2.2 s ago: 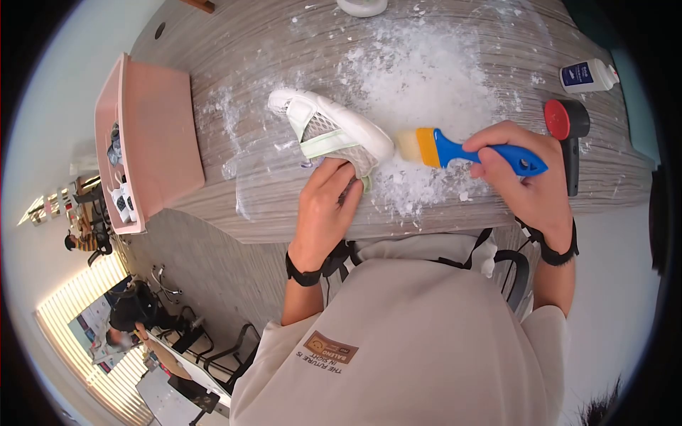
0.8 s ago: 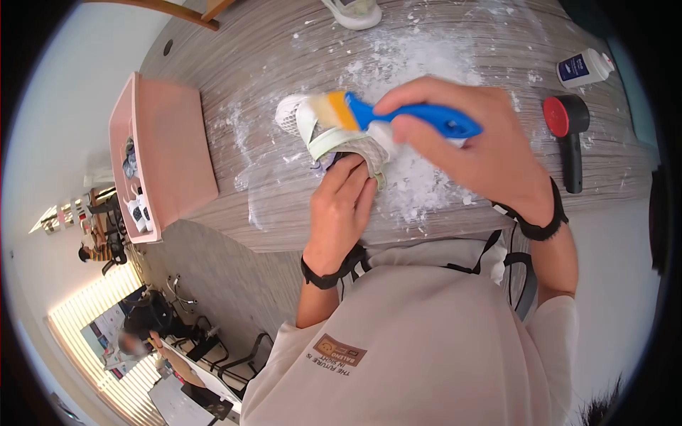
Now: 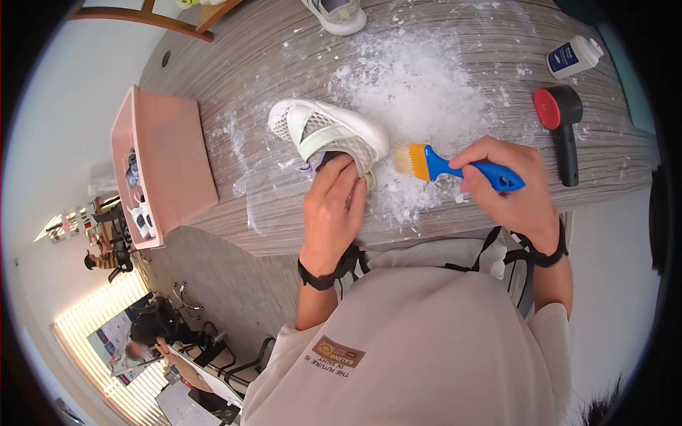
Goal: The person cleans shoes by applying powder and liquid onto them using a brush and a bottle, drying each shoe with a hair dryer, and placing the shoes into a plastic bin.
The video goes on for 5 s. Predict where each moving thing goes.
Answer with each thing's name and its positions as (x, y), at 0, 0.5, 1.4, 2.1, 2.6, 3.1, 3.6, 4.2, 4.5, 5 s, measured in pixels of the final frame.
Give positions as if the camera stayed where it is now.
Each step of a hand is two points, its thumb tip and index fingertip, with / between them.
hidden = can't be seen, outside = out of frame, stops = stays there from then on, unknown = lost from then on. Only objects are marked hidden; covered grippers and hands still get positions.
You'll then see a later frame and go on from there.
white mesh shoe with green straps: (330, 134) (330, 138) (338, 149) (322, 131) (329, 159) (328, 165) (325, 148) (328, 141) (320, 139) (299, 137)
blue and yellow paintbrush: (443, 166) (441, 123) (426, 116) (407, 98) (427, 126) (431, 142) (419, 137) (399, 113) (407, 133) (421, 175)
left hand: (355, 180)/(356, 165) (357, 191)/(354, 171) (346, 217)/(328, 201) (319, 172)/(306, 158) (340, 201)/(324, 182) (332, 187)/(322, 169) (344, 185)/(332, 168) (347, 177)/(334, 162) (337, 173)/(323, 159) (326, 165)/(309, 156)
right hand: (465, 170)/(457, 161) (464, 148)/(455, 131) (448, 138)/(438, 123) (429, 122)/(418, 105) (465, 149)/(453, 129) (461, 161)/(449, 144) (457, 150)/(435, 136) (468, 148)/(437, 124) (455, 159)/(434, 139) (457, 199)/(441, 186)

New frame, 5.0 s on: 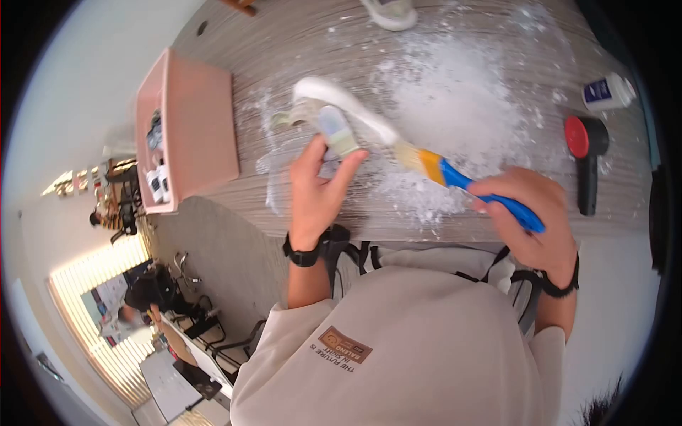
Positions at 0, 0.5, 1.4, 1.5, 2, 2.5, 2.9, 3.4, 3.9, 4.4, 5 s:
white mesh shoe with green straps: (339, 121) (345, 123) (346, 127) (345, 123) (358, 124) (355, 125) (356, 127) (400, 171) (394, 178) (390, 174) (382, 182)
blue and yellow paintbrush: (458, 178) (423, 161) (471, 184) (460, 177) (463, 138) (456, 130) (466, 154) (469, 126) (447, 139) (479, 153) (547, 251)
left hand: (361, 154)/(346, 142) (337, 150)/(352, 145) (333, 143)/(343, 136) (337, 142)/(342, 132) (358, 157)/(338, 136) (360, 159)/(344, 142) (359, 160)/(343, 151) (392, 201)/(390, 183) (395, 215)/(386, 188) (382, 209)/(375, 199) (388, 210)/(383, 201)
right hand: (488, 208)/(477, 192) (451, 191)/(438, 178) (494, 209)/(485, 198) (487, 204)/(479, 195) (483, 172)/(478, 154) (490, 156)/(481, 139) (500, 166)/(488, 156) (510, 129)/(490, 123) (487, 131)/(468, 131) (518, 151)/(497, 147) (556, 275)/(556, 262)

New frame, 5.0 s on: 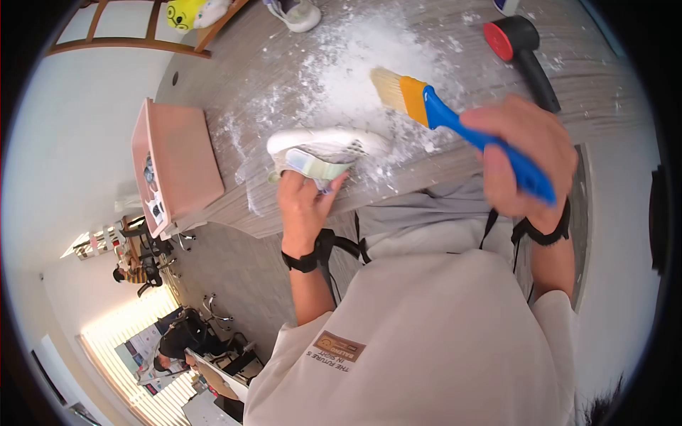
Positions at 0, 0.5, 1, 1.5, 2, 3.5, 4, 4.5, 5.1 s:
white mesh shoe with green straps: (323, 153) (292, 161) (321, 150) (321, 149) (315, 154) (312, 114) (334, 120) (340, 118) (339, 123)
blue and yellow paintbrush: (445, 117) (457, 267) (400, 142) (390, 150) (353, 162) (450, 95) (456, 92) (453, 95) (395, 79)
left hand: (339, 178)/(327, 169) (338, 184)/(326, 177) (349, 173)/(336, 163) (352, 177)/(338, 172) (350, 184)/(338, 181) (313, 146)/(275, 123) (327, 155)/(292, 128) (331, 154)/(294, 125) (332, 156)/(295, 128)
right hand: (482, 143)/(466, 124) (478, 353)/(521, 306) (445, 147)/(429, 144) (425, 146)/(417, 149) (374, 161)/(370, 153) (481, 104)/(476, 96) (485, 95)/(478, 93) (485, 97)/(474, 93) (426, 87)/(416, 76)

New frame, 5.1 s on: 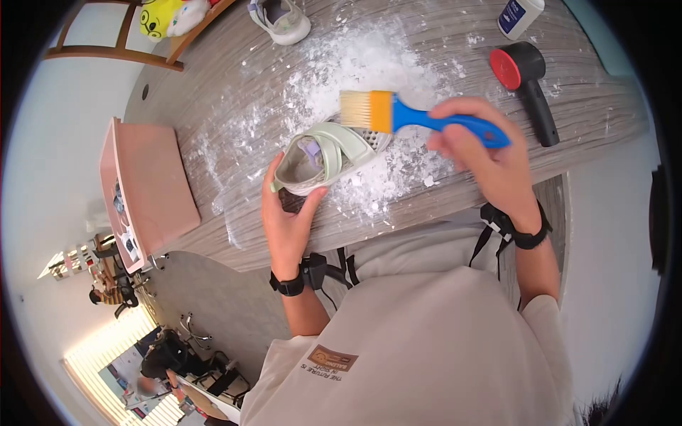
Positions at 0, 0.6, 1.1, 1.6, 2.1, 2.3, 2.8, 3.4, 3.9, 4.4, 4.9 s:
white mesh shoe with green straps: (330, 152) (329, 154) (327, 151) (327, 144) (332, 147) (331, 145) (328, 151) (330, 146) (317, 146) (313, 147) (312, 158)
blue and yellow paintbrush: (410, 116) (414, 120) (424, 136) (447, 137) (461, 120) (449, 135) (446, 130) (451, 130) (448, 127) (449, 119) (436, 99)
left hand: (323, 190)/(282, 158) (323, 189)/(280, 156) (323, 188)/(282, 156) (322, 188)/(287, 157) (325, 194)/(292, 161) (324, 193)/(289, 161) (323, 197)/(285, 163) (324, 196)/(286, 164) (312, 192)/(277, 158) (308, 193)/(274, 160) (310, 198)/(271, 164)
right hand: (445, 130)/(433, 114) (446, 127)/(433, 114) (458, 148)/(448, 138) (478, 146)/(466, 138) (481, 142)/(470, 125) (474, 150)/(463, 132) (474, 143)/(461, 130) (473, 147)/(464, 133) (468, 151)/(467, 136) (468, 138)/(466, 124) (464, 93)/(454, 88)

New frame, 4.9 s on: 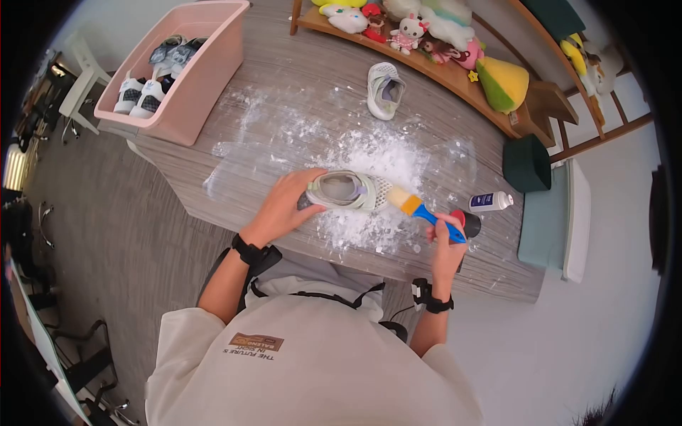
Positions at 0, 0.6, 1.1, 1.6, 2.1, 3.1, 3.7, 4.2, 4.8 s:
blue and yellow paintbrush: (424, 214) (432, 212) (426, 221) (424, 220) (431, 206) (412, 226) (417, 195) (426, 214) (398, 222)
right hand: (440, 221)/(436, 215) (449, 214)/(443, 212) (440, 228)/(437, 223) (437, 229)/(435, 223) (443, 218)/(441, 211) (425, 237)/(424, 230) (427, 208)/(428, 199) (438, 224)/(436, 219) (411, 232)/(411, 228)

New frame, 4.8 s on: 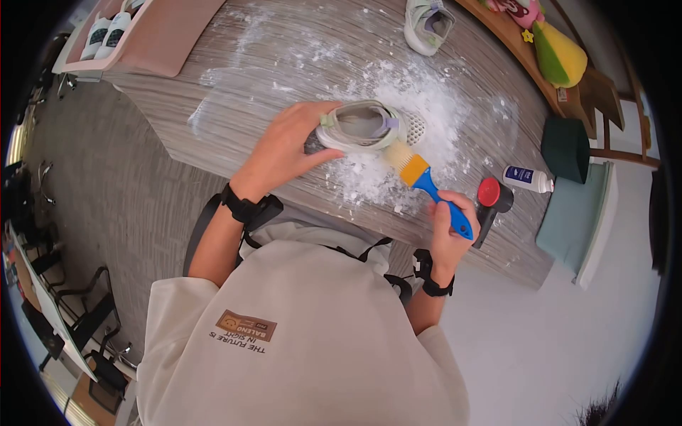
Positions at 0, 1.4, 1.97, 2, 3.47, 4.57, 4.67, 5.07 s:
white mesh shoe with green straps: (371, 127) (374, 144) (373, 146) (373, 147) (367, 150) (385, 134) (384, 133) (403, 133)
blue and yellow paintbrush: (428, 185) (457, 178) (462, 186) (464, 185) (456, 167) (445, 168) (437, 163) (462, 198)
left hand: (340, 154)/(342, 108) (325, 150)/(345, 114) (319, 149)/(344, 116) (319, 149)/(344, 116) (310, 149)/(342, 126) (337, 163)/(344, 148) (341, 155)/(356, 148) (396, 164)/(407, 156)
right hand: (443, 202)/(444, 196) (465, 197)/(467, 188) (475, 206)/(475, 198) (476, 206)/(476, 198) (472, 178)/(472, 170) (449, 184)/(450, 171) (442, 186)/(445, 172) (468, 211)/(469, 203)

